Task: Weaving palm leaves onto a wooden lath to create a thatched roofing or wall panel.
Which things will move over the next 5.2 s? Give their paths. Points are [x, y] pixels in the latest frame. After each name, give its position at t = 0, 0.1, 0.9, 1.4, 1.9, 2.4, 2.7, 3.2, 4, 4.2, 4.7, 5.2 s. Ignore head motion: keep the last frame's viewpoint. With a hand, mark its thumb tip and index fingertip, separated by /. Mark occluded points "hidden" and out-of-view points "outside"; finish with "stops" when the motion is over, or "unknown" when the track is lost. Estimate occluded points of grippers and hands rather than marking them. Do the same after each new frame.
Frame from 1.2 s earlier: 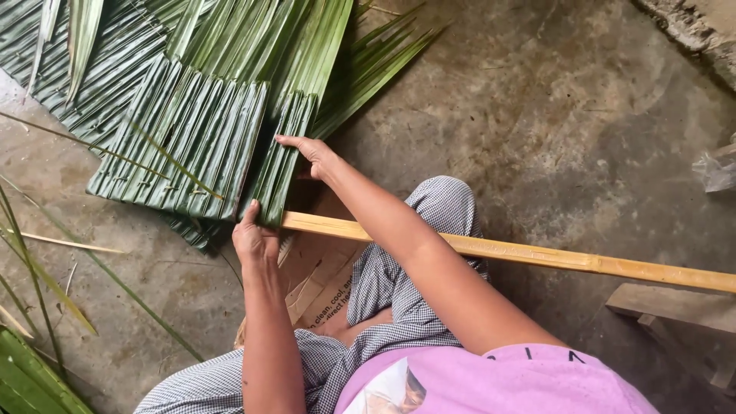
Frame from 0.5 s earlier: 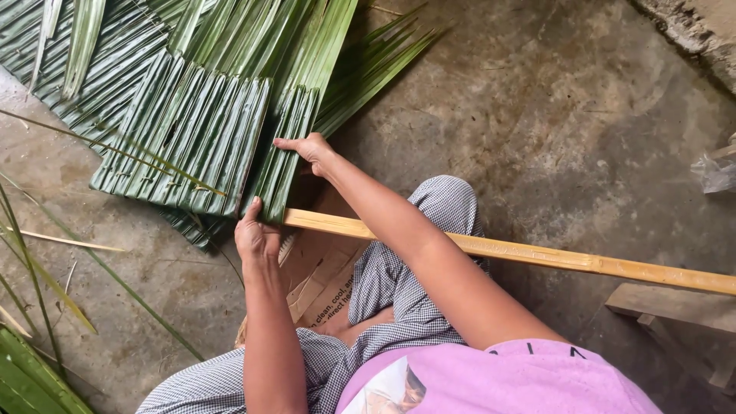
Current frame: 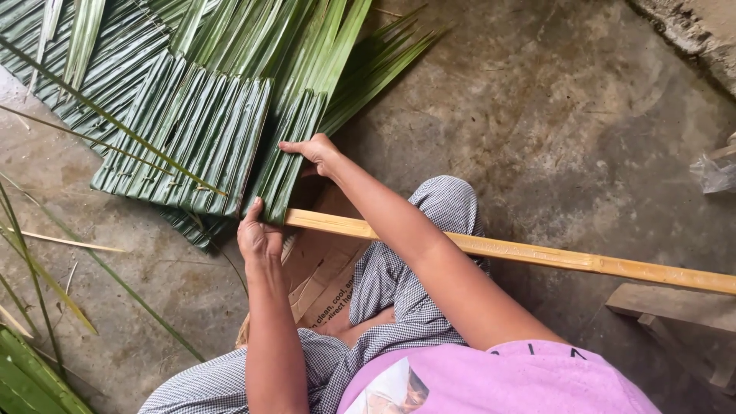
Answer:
left hand: [256, 199]/[252, 202] [256, 199]/[252, 202] [256, 197]/[253, 206] [256, 196]/[253, 204] [256, 196]/[253, 203] [257, 196]/[256, 201] [256, 196]/[255, 202] [256, 195]/[254, 203] [257, 196]/[255, 205] [256, 195]/[255, 204] [243, 199]/[252, 201] [238, 204]/[249, 201]
right hand: [274, 146]/[294, 148] [276, 145]/[294, 149] [268, 147]/[290, 150] [271, 146]/[293, 149] [272, 147]/[297, 150] [266, 158]/[285, 157] stops

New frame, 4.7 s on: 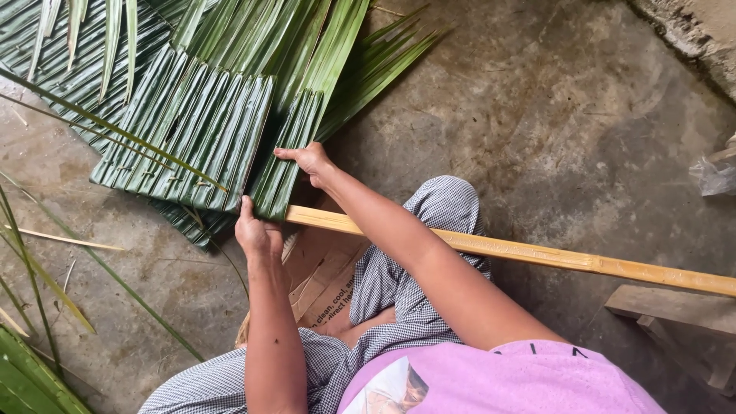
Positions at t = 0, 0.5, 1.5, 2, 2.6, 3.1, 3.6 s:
folded green palm leaves: [298, 120] [300, 121] [297, 121] [297, 121] [294, 118] [287, 116] [277, 121]
left hand: [242, 196]/[251, 198] [237, 200]/[248, 197] [237, 211]/[247, 204] [238, 204]/[248, 199] [249, 200]/[249, 192] [239, 205]/[238, 202] [267, 213]/[240, 209]
right hand: [269, 153]/[289, 157] [265, 154]/[284, 157] [267, 154]/[286, 158] [273, 153]/[290, 151] [267, 143]/[284, 144] [261, 145]/[276, 144] [261, 148]/[266, 145]

